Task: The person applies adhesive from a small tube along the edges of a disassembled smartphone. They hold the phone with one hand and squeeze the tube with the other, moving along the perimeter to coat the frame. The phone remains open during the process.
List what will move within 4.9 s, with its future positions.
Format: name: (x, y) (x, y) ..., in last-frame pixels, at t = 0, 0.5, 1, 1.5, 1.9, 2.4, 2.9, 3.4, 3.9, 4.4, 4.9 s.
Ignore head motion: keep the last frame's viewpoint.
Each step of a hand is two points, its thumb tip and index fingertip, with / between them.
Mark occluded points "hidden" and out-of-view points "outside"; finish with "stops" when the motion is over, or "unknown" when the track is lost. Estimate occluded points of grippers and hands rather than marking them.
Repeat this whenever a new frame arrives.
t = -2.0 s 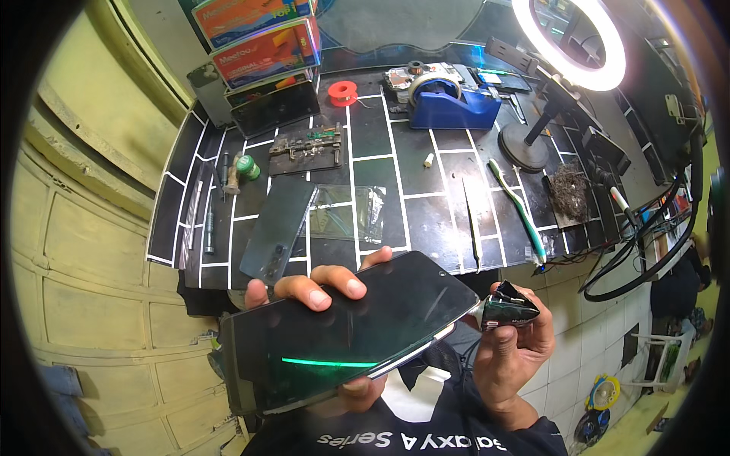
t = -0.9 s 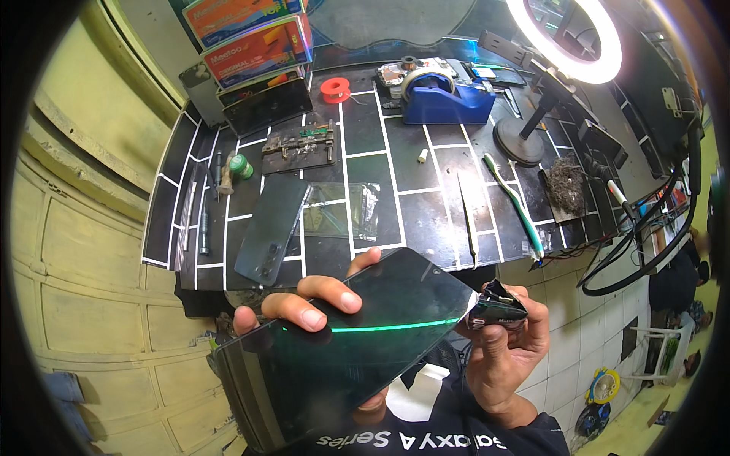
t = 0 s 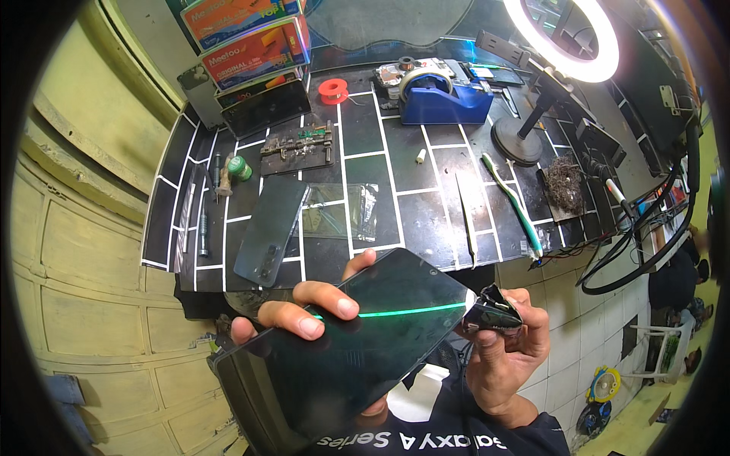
black smartphone with loose screen: (344, 350) (345, 354) (346, 356) (347, 358) (349, 360) (352, 365) (352, 363) (346, 357) (356, 365) stops
black adhesive tube: (490, 312) (488, 317) (488, 321) (489, 323) (489, 324) (489, 323) (500, 319) (513, 324) (495, 315) stops
left hand: (247, 349)/(272, 326) (241, 346)/(289, 345) (243, 348)/(289, 344) (243, 355)/(288, 346) (248, 370)/(291, 357) (249, 376)/(289, 358) (255, 385)/(290, 364) (255, 391)/(287, 366) (261, 391)/(288, 361) (260, 389)/(289, 358) (266, 389)/(292, 356)
right hand: (473, 340)/(504, 304) (462, 347)/(504, 310) (459, 347)/(506, 312) (460, 350)/(504, 317) (462, 352)/(505, 318) (460, 351)/(507, 316) (494, 349)/(513, 300) (506, 357)/(525, 292) (485, 347)/(504, 290) (473, 342)/(502, 292) (474, 341)/(502, 290)

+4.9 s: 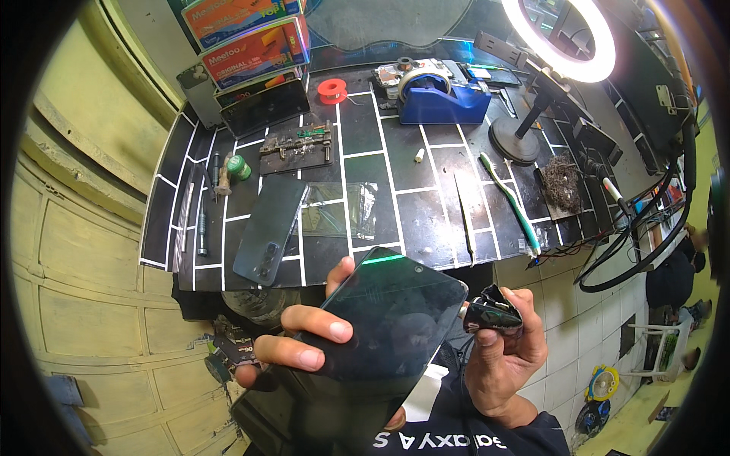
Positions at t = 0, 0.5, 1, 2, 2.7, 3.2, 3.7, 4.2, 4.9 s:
black adhesive tube: (490, 312) (488, 317) (487, 323) (483, 331) (480, 336) (479, 336) (479, 336) (487, 326) (488, 363)
left hand: (266, 389)/(292, 355) (265, 392)/(287, 354) (267, 394)/(286, 354) (266, 395)/(281, 355) (265, 399)/(275, 355) (266, 403)/(274, 357) (268, 406)/(273, 357) (270, 406)/(274, 355) (264, 405)/(273, 352)
right hand: (474, 337)/(500, 287) (464, 341)/(497, 297) (462, 348)/(496, 301) (457, 359)/(493, 308) (451, 364)/(488, 315) (449, 363)/(487, 316) (450, 363)/(488, 315) (464, 353)/(499, 305) (486, 402)/(492, 330)

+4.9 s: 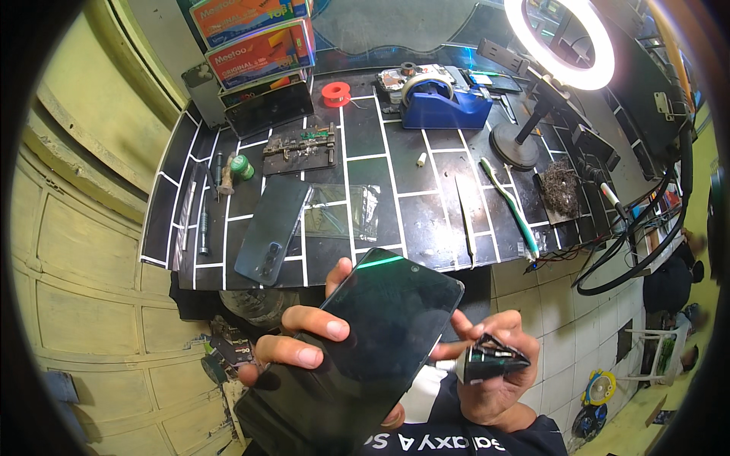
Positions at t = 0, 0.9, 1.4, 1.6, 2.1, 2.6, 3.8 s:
black adhesive tube: (490, 360) (488, 322) (484, 319) (484, 319) (480, 324) (473, 362) (471, 340)
left hand: (269, 401)/(281, 347) (397, 432)/(225, 405) (360, 445)/(226, 382) (353, 442)/(227, 375) (344, 444)/(231, 371) (352, 437)/(264, 360) (394, 428)/(241, 379)
right hand: (489, 398)/(495, 328) (470, 349)/(500, 296) (462, 345)/(498, 293) (462, 344)/(499, 293) (456, 348)/(493, 300) (447, 395)/(477, 331) (442, 369)/(477, 316)

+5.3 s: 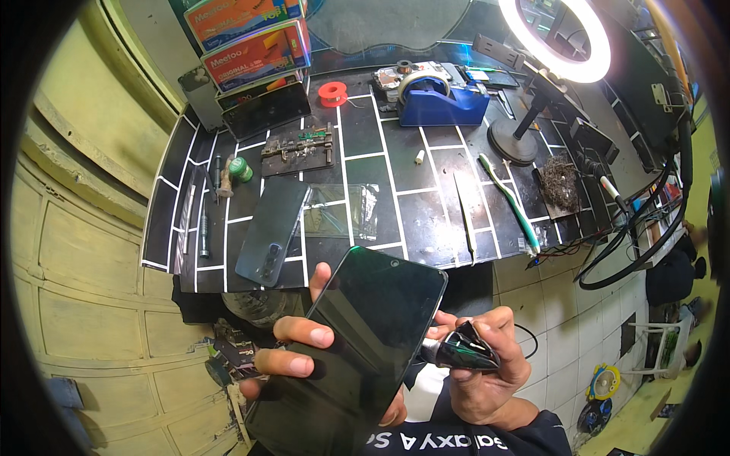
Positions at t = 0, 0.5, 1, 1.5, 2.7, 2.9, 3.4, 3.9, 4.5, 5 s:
black adhesive tube: (464, 349) (476, 361) (530, 306) (496, 345) (463, 351) (462, 350) (465, 350) (467, 347) (468, 343) (470, 339)
left hand: (397, 411)/(249, 354) (399, 408)/(242, 357) (400, 426)/(236, 372) (398, 436)/(239, 389) (313, 395)/(266, 382) (334, 390)/(264, 382) (392, 388)/(253, 365) (373, 386)/(245, 352) (406, 421)/(245, 380) (384, 430)/(240, 379)
right hand: (434, 380)/(471, 326) (458, 396)/(485, 332) (540, 325)/(539, 277) (486, 380)/(506, 308) (434, 385)/(472, 331) (433, 383)/(471, 331) (431, 380)/(475, 330) (431, 378)/(478, 330) (437, 371)/(478, 326) (443, 360)/(480, 323)

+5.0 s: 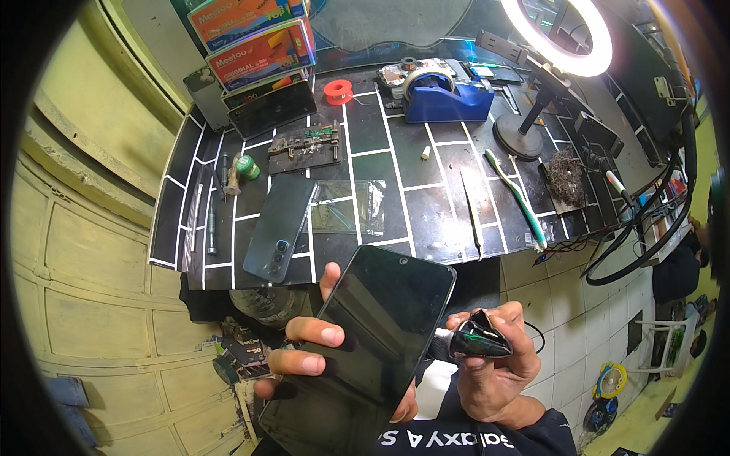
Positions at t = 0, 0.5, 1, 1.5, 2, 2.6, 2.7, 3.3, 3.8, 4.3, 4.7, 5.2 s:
black smartphone with loose screen: (362, 353) (362, 353) (347, 346) (342, 343) (365, 287) (415, 381) (417, 384) (422, 384) (423, 381) (423, 382) (423, 382) (413, 386)
black adhesive tube: (477, 337) (494, 318) (488, 364) (528, 345) (564, 323) (525, 254) (505, 262) (486, 285) (482, 290) (478, 291) (488, 283) (505, 277)
left hand: (390, 428)/(247, 375) (385, 426)/(252, 364) (360, 408)/(251, 350) (322, 374)/(233, 307) (345, 284)/(328, 209) (421, 391)/(486, 341) (418, 404)/(491, 350) (420, 413)/(502, 367) (422, 402)/(502, 366) (426, 400)/(505, 360) (425, 398)/(504, 364) (405, 398)/(497, 378)
right hand: (450, 358)/(487, 321) (471, 346)/(512, 300) (468, 359)/(471, 348) (463, 337)/(454, 321) (567, 339)/(562, 287) (537, 273)/(517, 229) (517, 282)/(498, 236) (486, 308)/(469, 262) (478, 315)/(470, 265) (479, 316)/(470, 261) (489, 308)/(476, 255) (501, 314)/(494, 255)

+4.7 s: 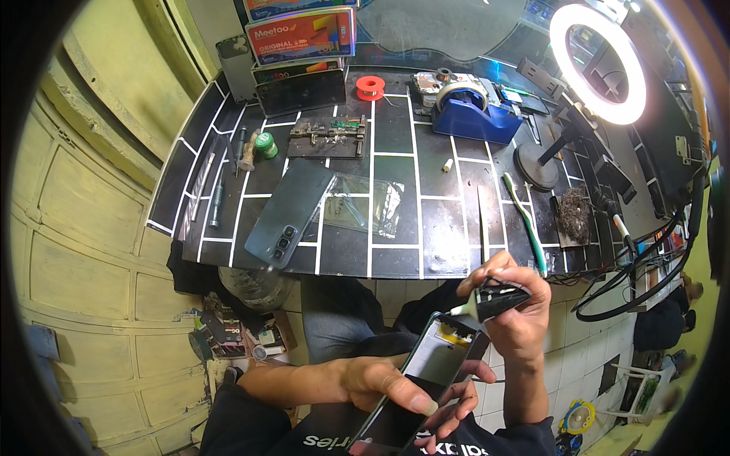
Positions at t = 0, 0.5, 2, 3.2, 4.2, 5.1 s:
black smartphone with loose screen: (417, 390) (408, 392) (372, 358) (401, 384) stops
black adhesive tube: (495, 301) (514, 298) (465, 294) (480, 306) (467, 302) (470, 291)
left hand: (421, 406)/(496, 381) (402, 404)/(489, 394) (322, 353)/(446, 322) (394, 408)/(488, 382) (397, 402)/(487, 373) (403, 403)/(488, 379)
right hand: (494, 325)/(487, 273) (504, 332)/(508, 275) (484, 295)/(457, 277) (468, 334)/(478, 282) (458, 331)/(468, 282) (470, 313)/(463, 267)

